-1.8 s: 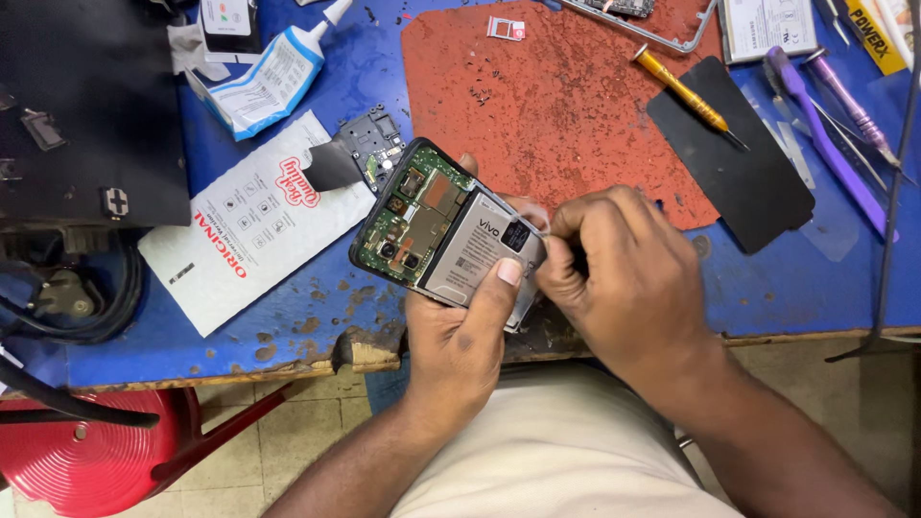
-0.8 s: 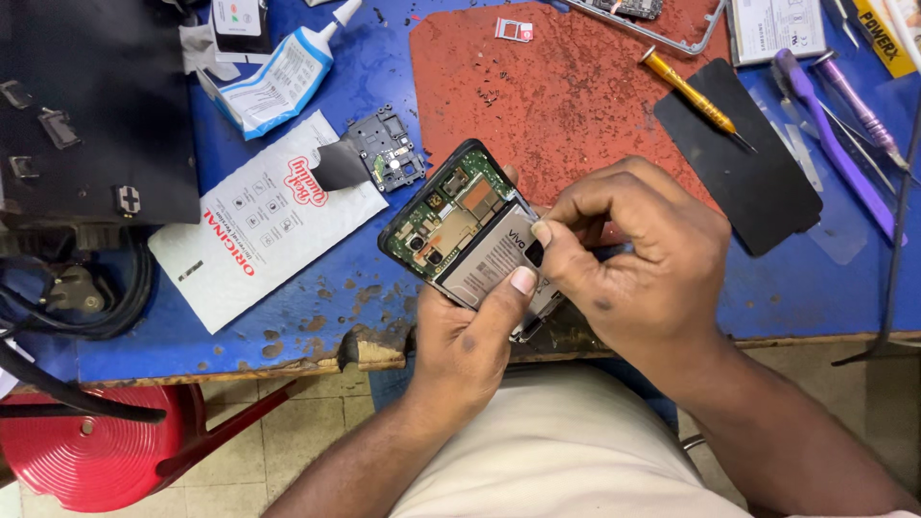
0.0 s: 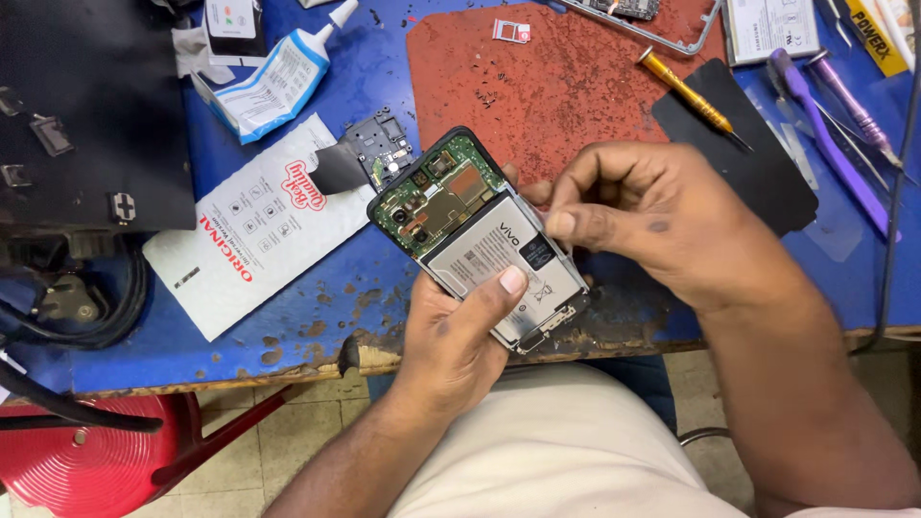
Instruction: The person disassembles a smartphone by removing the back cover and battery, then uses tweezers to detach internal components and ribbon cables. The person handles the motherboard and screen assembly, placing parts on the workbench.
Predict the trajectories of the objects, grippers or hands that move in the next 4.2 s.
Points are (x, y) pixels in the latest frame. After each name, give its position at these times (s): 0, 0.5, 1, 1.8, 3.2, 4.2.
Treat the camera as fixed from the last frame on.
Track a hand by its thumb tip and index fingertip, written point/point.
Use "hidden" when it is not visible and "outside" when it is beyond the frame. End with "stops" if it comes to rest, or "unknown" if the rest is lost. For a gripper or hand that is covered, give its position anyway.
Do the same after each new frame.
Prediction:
opened smartphone: (478, 239) (467, 236) (468, 242) (473, 240) (481, 248) (501, 247)
small black pull tab: (537, 252) (533, 246) (527, 254) (532, 239) (553, 234) (566, 254)
thin clear plastic strip: (558, 248) (554, 216) (547, 220) hidden hidden hidden
left hand: (516, 274)/(507, 185) (512, 271)/(498, 175) (507, 276)/(497, 171) (514, 285)/(523, 218) (510, 287)/(529, 230) (429, 259)/(541, 215)
right hand: (558, 223)/(558, 220) (562, 273)/(581, 193) (567, 260)/(584, 220) (548, 260)/(556, 238) (573, 234)/(572, 237) (549, 278)/(589, 258)

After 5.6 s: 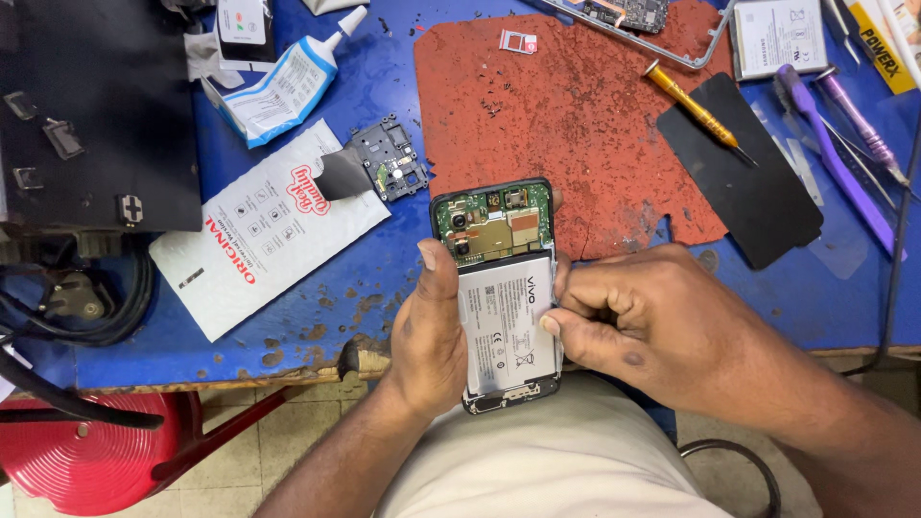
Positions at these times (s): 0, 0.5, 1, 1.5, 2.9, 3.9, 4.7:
opened smartphone: (498, 294) (494, 278) (500, 290) (505, 298) (498, 281) (466, 265) (491, 264)
silver vivo battery: (508, 322) (507, 308) (507, 318) (509, 327) (510, 313) (485, 297) (503, 297)
thin clear plastic strip: hidden hidden hidden hidden hidden (558, 302) (540, 311)
left hand: (418, 246)/(513, 239) (428, 267)/(538, 252) (426, 245)/(517, 234) (430, 246)/(519, 245) (431, 263)/(516, 239) (375, 251)/(502, 206) (413, 235)/(538, 236)
right hand: (561, 329)/(595, 339) (532, 323)/(580, 282) (544, 325)/(556, 316) (554, 336)/(571, 339) (543, 287)/(586, 299) (574, 288)/(588, 287) (540, 298)/(565, 292)

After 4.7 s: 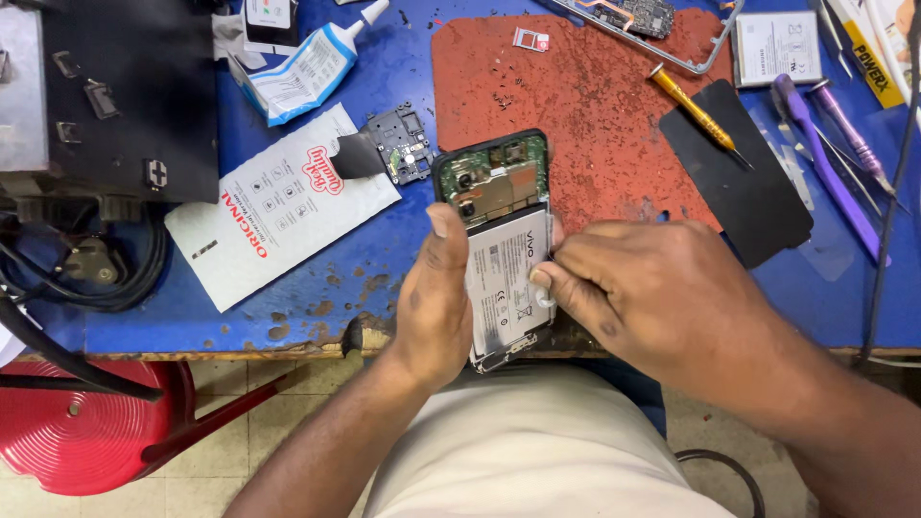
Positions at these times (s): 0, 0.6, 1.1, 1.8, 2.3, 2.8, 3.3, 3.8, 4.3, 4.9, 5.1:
opened smartphone: (499, 250) (504, 271) (505, 273) (504, 273) (522, 271) (448, 236) (429, 237) (437, 245) (445, 257) (451, 272) (434, 282)
silver vivo battery: (509, 282) (505, 298) (507, 299) (506, 300) (485, 340) (388, 307) (377, 314) (402, 328) (398, 334) (388, 356) (361, 364)
small black pull tab: hidden hidden hidden hidden hidden (645, 223) (708, 205) (781, 186) stops
thin clear plastic strip: (544, 298) (542, 326) (546, 332) (547, 336) hidden hidden hidden hidden (557, 271) (594, 283) (617, 274)
clear film with black adhesive: hidden hidden hidden hidden hidden (467, 266) (444, 263) (454, 271) (461, 283) (464, 299) (449, 308)
left hand: (427, 217)/(544, 228) (430, 209)/(544, 231) (434, 206)/(542, 220) (430, 203)/(543, 206) (458, 207)/(555, 231) (337, 177)/(494, 185) (319, 190)/(478, 193) (342, 199)/(492, 203) (345, 202)/(491, 211) (335, 218)/(501, 226) (314, 230)/(448, 181)
right hand: (545, 285)/(568, 281) (542, 312)/(580, 320) (545, 317)/(573, 328) (550, 317)/(576, 342) (514, 377)/(566, 380) (700, 211)/(675, 204) (737, 197)/(726, 169) (520, 317)/(498, 281) (579, 261)/(573, 246) (545, 290)/(547, 300) (681, 219)/(660, 254)

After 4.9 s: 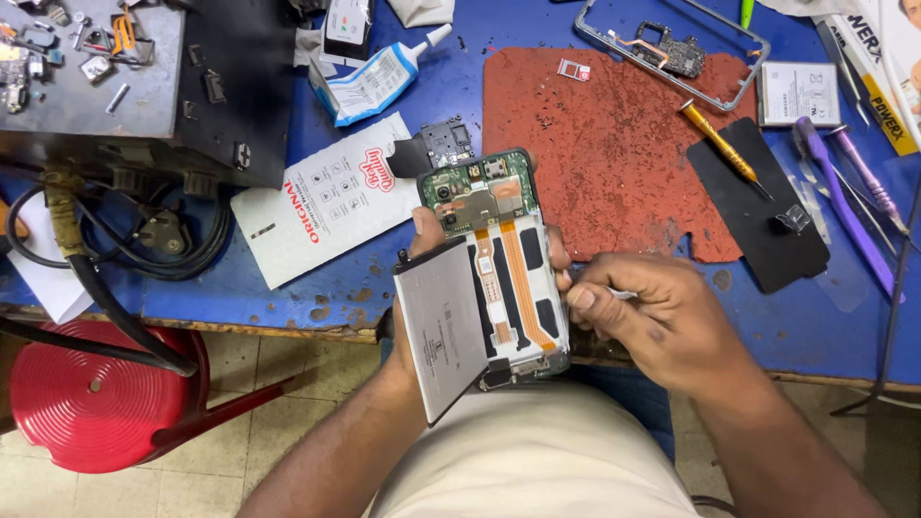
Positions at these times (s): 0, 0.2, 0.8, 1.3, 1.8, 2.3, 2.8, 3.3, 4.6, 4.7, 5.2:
opened smartphone: (497, 266) (479, 276) (467, 242) (495, 202) (476, 210) (451, 239) (467, 247) (478, 238) (488, 260) (487, 259) (488, 237)
silver vivo battery: (442, 329) (414, 338) (427, 314) (550, 259) (552, 272) (827, 47) (741, 70) (753, 79) stops
thin clear plastic strip: (619, 294) (642, 287) (719, 268) stops
clear film with black adhesive: (507, 292) (491, 300) (483, 266) (475, 267) (466, 268) (458, 270) (465, 273) (480, 268) (499, 293) (499, 292) (493, 282)
left hand: (402, 208)/(543, 231) (377, 220)/(502, 186) (370, 194)/(512, 202) (464, 215)/(515, 173) (461, 270)/(461, 165) (356, 223)/(477, 176) (385, 204)/(511, 195) (395, 219)/(524, 201) (484, 384)/(506, 211) (482, 382)/(504, 209) (441, 322)/(450, 137)
right hand: (575, 295)/(574, 307) (702, 239)/(682, 269) (809, 230)/(790, 221) (546, 273)/(543, 240) (551, 277)/(568, 255) (842, 51)/outside (756, 76)/(778, 29) (693, 208)/(688, 185) (511, 307)/(529, 302) (511, 307)/(525, 302) (493, 337)/(517, 278)

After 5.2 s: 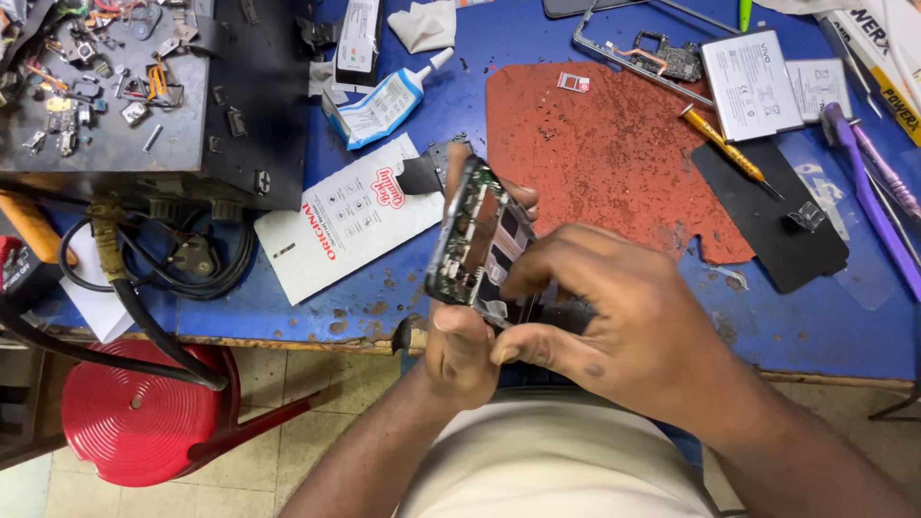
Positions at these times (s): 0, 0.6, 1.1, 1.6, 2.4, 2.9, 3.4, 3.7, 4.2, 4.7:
opened smartphone: (489, 252) (498, 242) (503, 255) (499, 265) (498, 274) (505, 276) (500, 277) (503, 278) (508, 281) (511, 282)
clear film with black adhesive: (495, 294) (498, 295) (503, 285) (508, 295) (516, 304) (523, 305) (530, 312) (533, 314) (543, 319) (547, 320)
left hand: (444, 331)/(453, 160) (453, 296)/(504, 180) (450, 293)/(534, 223) (438, 299)/(534, 228) (429, 277)/(532, 234) (433, 268)/(535, 236) (423, 263)/(527, 231) (426, 254)/(536, 235) (425, 256)/(539, 239) (433, 251)/(545, 245)
right hand: (498, 346)/(520, 289) (491, 340)/(511, 301) (506, 306)/(513, 297) (515, 306)/(522, 310) (540, 303)/(546, 309) (546, 302)/(552, 306) (558, 314)/(563, 317) (568, 310)/(571, 316) (575, 318)/(581, 326) (583, 309)/(589, 318)

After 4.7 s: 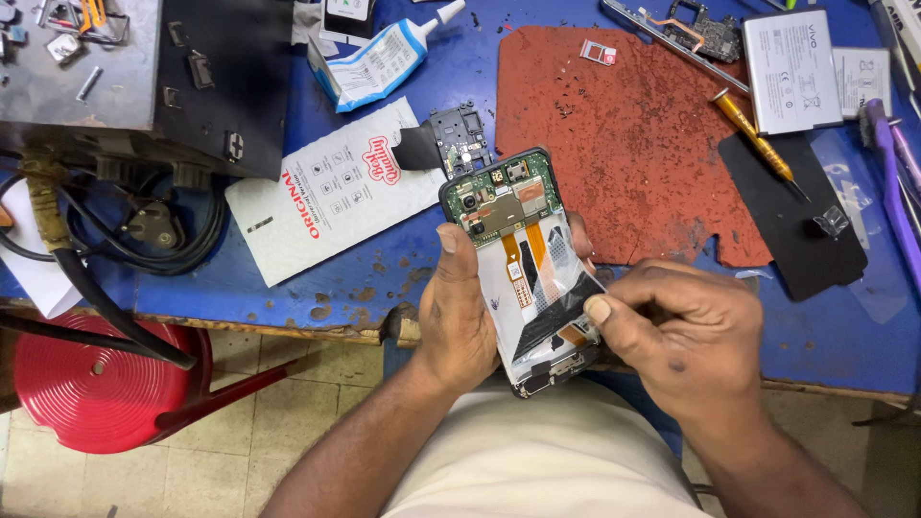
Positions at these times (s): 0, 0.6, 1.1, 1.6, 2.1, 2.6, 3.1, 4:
opened smartphone: (522, 270) (523, 272) (525, 271) (520, 255) (524, 252) (513, 259) (523, 260) (523, 254)
clear film with black adhesive: (555, 311) (557, 311) (562, 315) (563, 302) (565, 291) (563, 292) (569, 291) (573, 276)
left hand: (436, 233)/(561, 229) (440, 230)/(565, 233) (440, 233)/(563, 241) (456, 245)/(551, 230) (475, 299)/(549, 219) (462, 245)/(505, 264) (467, 232)/(554, 218) (551, 273)/(551, 210)
right hand: (596, 302)/(602, 311) (601, 298)/(606, 307) (608, 303)/(613, 315) (615, 313)/(607, 300) (557, 335)/(591, 299) (586, 310)/(627, 271) (589, 306)/(623, 279) (647, 274)/(677, 254)

